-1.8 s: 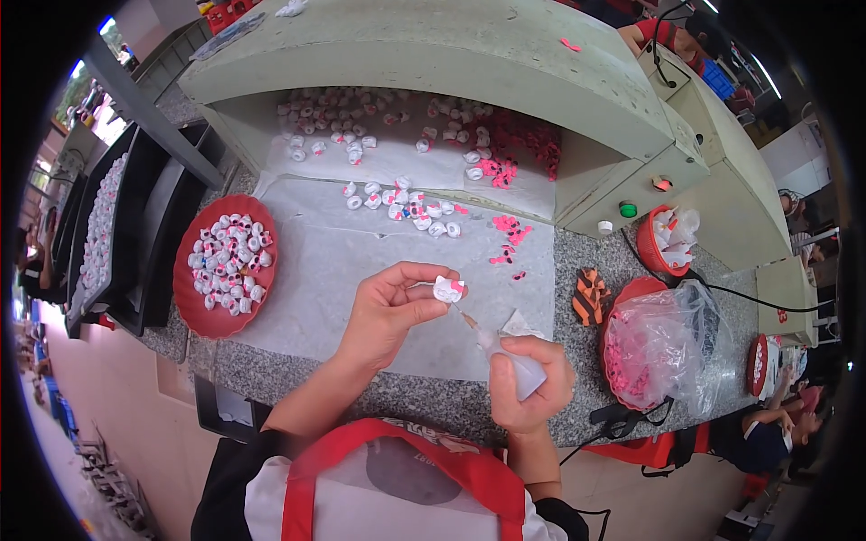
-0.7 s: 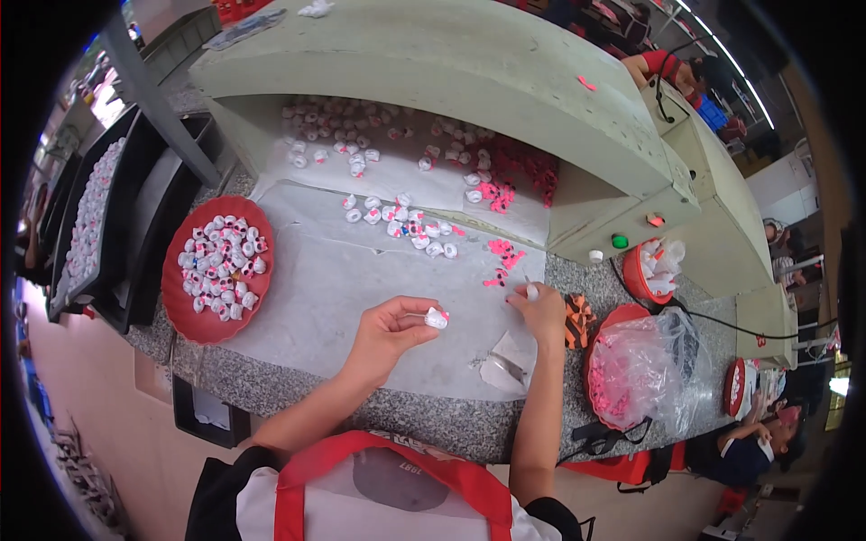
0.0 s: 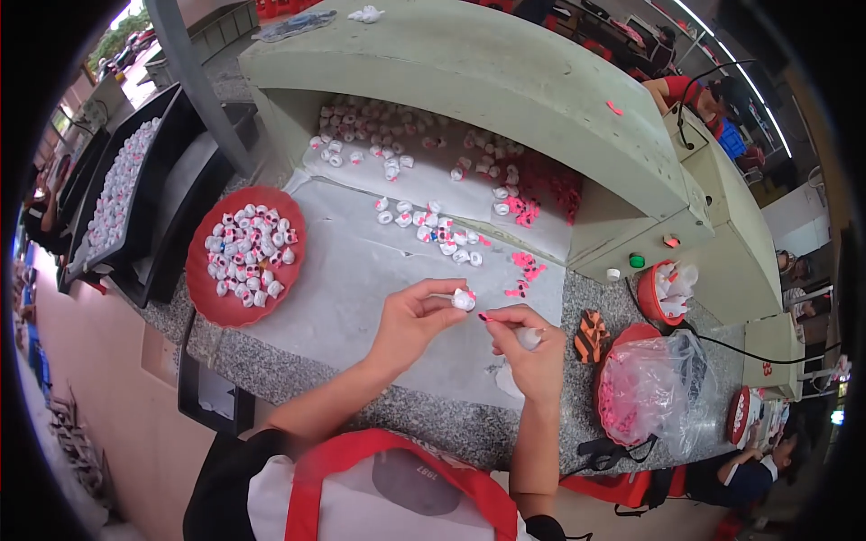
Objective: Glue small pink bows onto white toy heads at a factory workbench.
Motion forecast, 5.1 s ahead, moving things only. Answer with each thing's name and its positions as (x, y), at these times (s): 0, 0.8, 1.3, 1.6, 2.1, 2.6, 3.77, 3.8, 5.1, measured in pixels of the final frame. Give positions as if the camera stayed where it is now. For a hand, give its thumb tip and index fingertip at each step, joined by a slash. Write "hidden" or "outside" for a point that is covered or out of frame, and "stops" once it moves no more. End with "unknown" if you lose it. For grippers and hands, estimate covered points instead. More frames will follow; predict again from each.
translucent glue bottle: (529, 337) (523, 347) (524, 357) (519, 354) (415, 311) (477, 340) (522, 387) (522, 388) (526, 397)
white toy head: (463, 299) (482, 324) (480, 341) (477, 339) (356, 286) hidden hidden hidden hidden
white toy head: (403, 219) (403, 219) (403, 219) (403, 219) (403, 219) (392, 229) (484, 319) (485, 321) (491, 328)
left hand: (458, 317)/(461, 286) (474, 329)/(486, 310) (468, 345)/(474, 319) (468, 351)/(473, 329) (343, 291)/(341, 273) (396, 237)/(392, 226) (470, 332)/(472, 300) (469, 331)/(472, 301) (467, 342)/(469, 307)
right hand: (495, 321)/(496, 314) (488, 335)/(496, 318) (482, 347)/(493, 332) (480, 348)/(487, 332) (390, 305)/(394, 300) (457, 340)/(475, 319) (509, 379)/(525, 364) (506, 378)/(524, 364) (512, 387)/(525, 375)

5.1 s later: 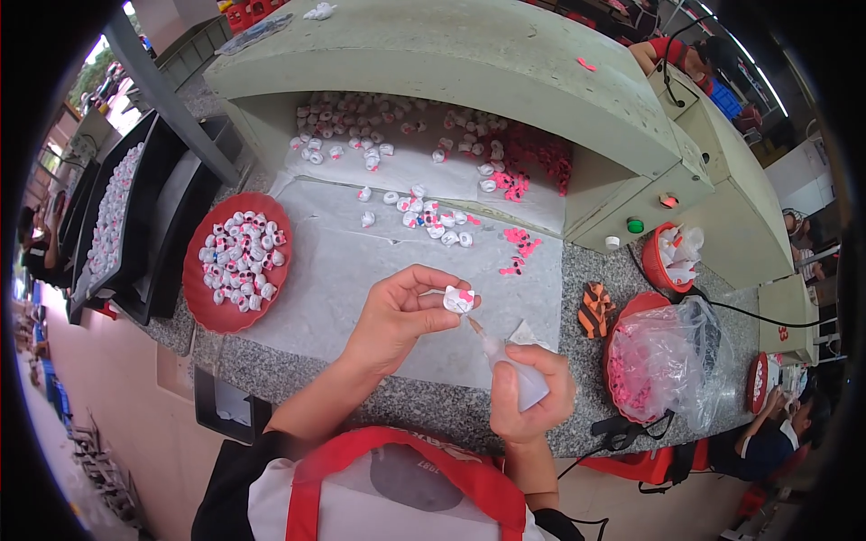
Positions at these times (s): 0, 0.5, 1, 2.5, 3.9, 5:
translucent glue bottle: (518, 375) (519, 376) (546, 276) (499, 328) (452, 325) (540, 349)
white toy head: (368, 219) (368, 219) (368, 219) (368, 219) (360, 216) (446, 290)
left hand: (452, 320)/(452, 283) (452, 317)/(452, 281) (445, 322)/(448, 294) (451, 297)/(455, 277) (357, 223)/(352, 205) (448, 303)/(453, 273)
right hand: (502, 365)/(515, 350) (507, 364)/(515, 353) (531, 279)/(538, 277) (469, 310)/(478, 295) (426, 323)/(433, 307) (533, 347)/(550, 322)

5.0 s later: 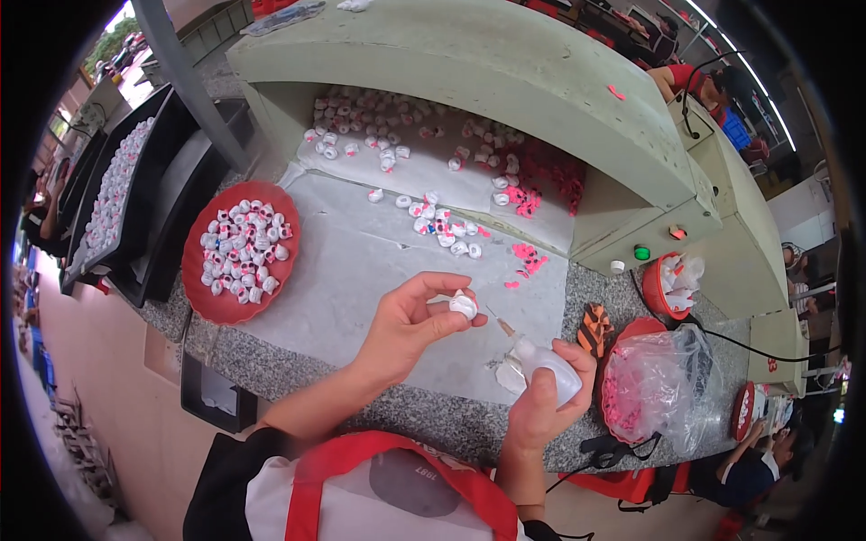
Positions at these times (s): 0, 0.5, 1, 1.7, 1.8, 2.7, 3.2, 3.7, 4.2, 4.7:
translucent glue bottle: (547, 369) (528, 387) (520, 388) (525, 391) (527, 387) (541, 360) (535, 322) (514, 357) (513, 346) (506, 361)
white toy head: (463, 306) (469, 314) (470, 315) (470, 314) (470, 316) (456, 309) (460, 309) (469, 326) (469, 322) (458, 346)
small pink bow: (511, 285) (511, 285) (511, 285) (511, 285) (511, 285) (511, 285) (501, 306) (475, 328) (474, 325) hidden
left hand: (461, 317)/(468, 288) (464, 330)/(467, 297) (461, 328)/(471, 300) (458, 331)/(466, 299) (459, 332)/(465, 298) (450, 326)/(457, 294) (453, 326)/(458, 297) (458, 338)/(470, 310) (462, 329)/(473, 305) (449, 357)/(454, 329)
right hand: (540, 368)/(558, 344) (513, 379)/(528, 363) (506, 377)/(520, 364) (510, 382)/(523, 368) unknown

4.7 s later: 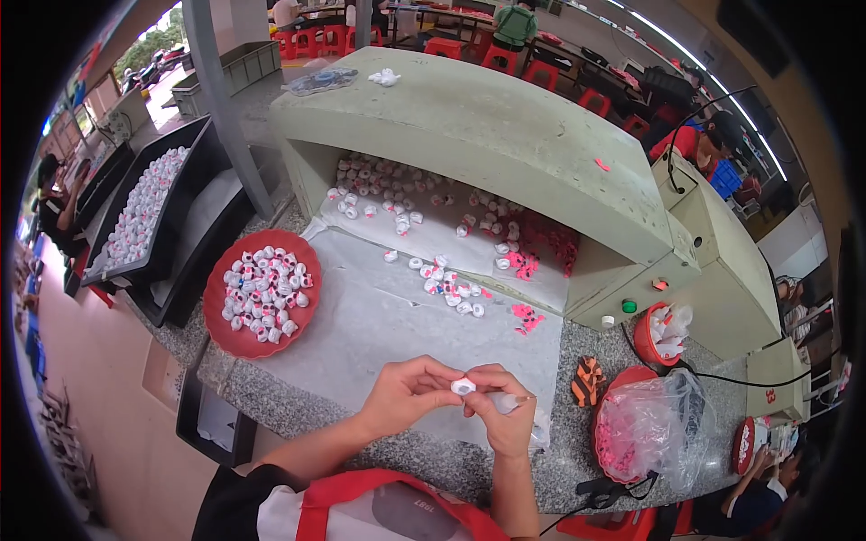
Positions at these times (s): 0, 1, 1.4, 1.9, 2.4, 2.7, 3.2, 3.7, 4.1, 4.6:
translucent glue bottle: (505, 402) (459, 386) (502, 393) (531, 416) (523, 424) (522, 423) (523, 426) (524, 427) (528, 428) (534, 376)
white toy head: (432, 285) (432, 285) (435, 318) (472, 360) (472, 359) (473, 360) (473, 361) (477, 361) (475, 360) (461, 356)
left hand: (454, 398)/(459, 374) (360, 281)/(357, 266) (428, 309)/(435, 300) (469, 375)/(478, 341) (468, 376)/(469, 345) (469, 376)/(470, 346) (466, 377)/(469, 346) (467, 377)/(471, 348) (464, 376)/(470, 346) (452, 373)/(459, 345)
right hand: (467, 393)/(473, 378) (433, 378)/(441, 362) (480, 388)/(499, 368) (515, 414)/(539, 392) (513, 417)/(528, 403) (511, 415)/(525, 402) (509, 415)/(525, 405) (513, 418)/(525, 406) (515, 415)/(534, 406) (530, 376)/(531, 367)

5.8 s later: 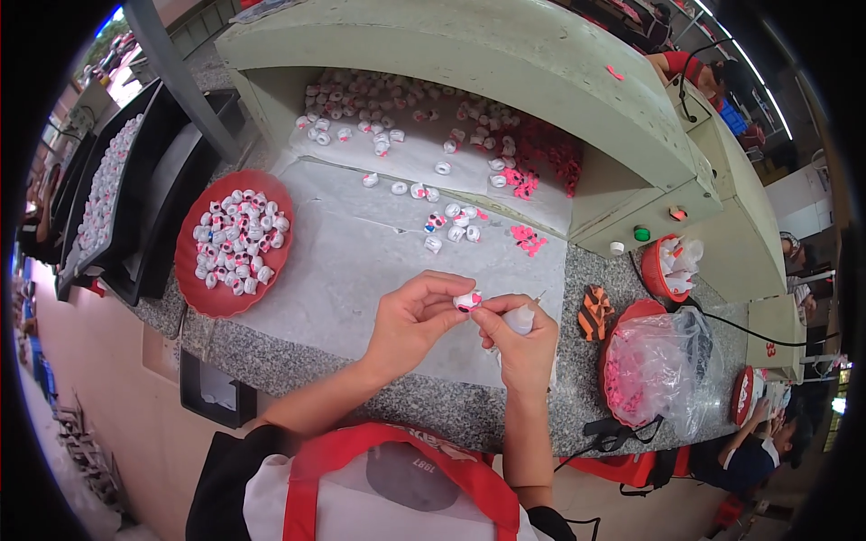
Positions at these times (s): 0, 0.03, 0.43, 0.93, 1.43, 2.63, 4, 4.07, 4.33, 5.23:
translucent glue bottle: (518, 321) (519, 321) (517, 330) (512, 331) (486, 324) (487, 318) (509, 331) (507, 330) (513, 332) (508, 339)
white toy head: (467, 300) (467, 300) (473, 306) (466, 308) (438, 316) hidden hidden hidden hidden hidden
white toy head with blue body: (434, 222) (434, 222) (434, 222) (434, 222) (434, 222) (442, 214) (430, 257) (420, 257) (461, 303) (466, 327)
left hand: (461, 316)/(465, 284) (462, 316)/(467, 285) (466, 317)/(475, 291) (456, 320)/(459, 289) (431, 328)/(430, 308) (432, 218)/(438, 205) (436, 268)/(436, 232) (430, 266)/(429, 233) (447, 310)/(453, 280) (459, 343)/(466, 300)
right hand: (480, 312)/(487, 304) (481, 311)/(487, 304) (479, 318)/(487, 300) (473, 321)/(480, 303) (447, 322)/(452, 308) (455, 309)/(458, 306) (479, 320)/(483, 313) (478, 319)/(481, 313) (477, 315)/(481, 305) (477, 325)/(479, 313)

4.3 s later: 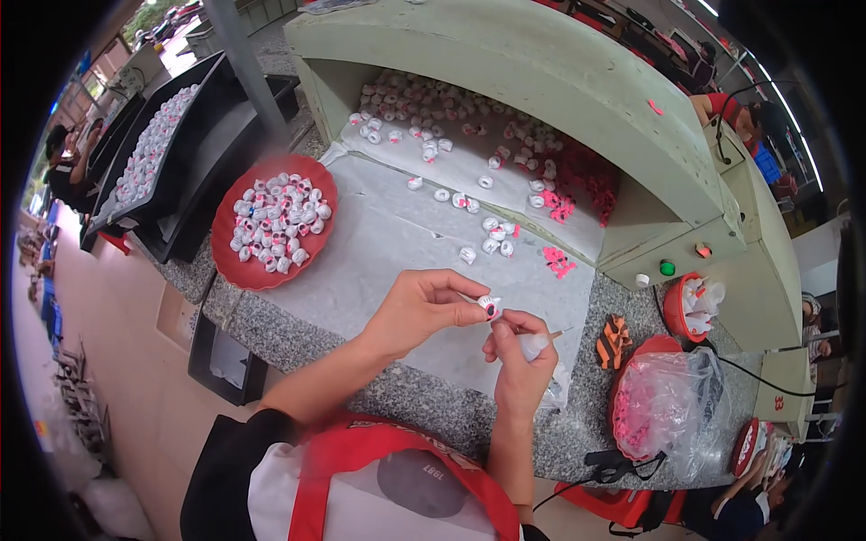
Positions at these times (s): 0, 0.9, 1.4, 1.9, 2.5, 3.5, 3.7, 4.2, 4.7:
translucent glue bottle: (533, 345) (527, 351) (534, 352) (531, 383) (520, 391) (526, 392) (563, 360) (530, 356) (531, 358)
white toy head with blue body: (489, 307) (492, 329) (478, 291) (473, 295) (477, 302) (479, 303) (477, 291) (495, 319) (494, 322)
left hand: (473, 314)/(483, 287) (480, 348)/(493, 307) (473, 321)/(478, 275) (470, 322)/(475, 276) (469, 330)/(476, 285) (469, 326)/(478, 279) (469, 313)/(479, 272) (475, 336)/(498, 301) (477, 339)/(503, 306)
right hand: (501, 324)/(505, 315) (500, 333)/(503, 321) (512, 353)/(540, 319) (506, 383)/(539, 363) (494, 380)/(526, 364) (513, 382)/(539, 357) (557, 359)/(565, 330) (496, 339)/(507, 312) (492, 344)/(507, 318)

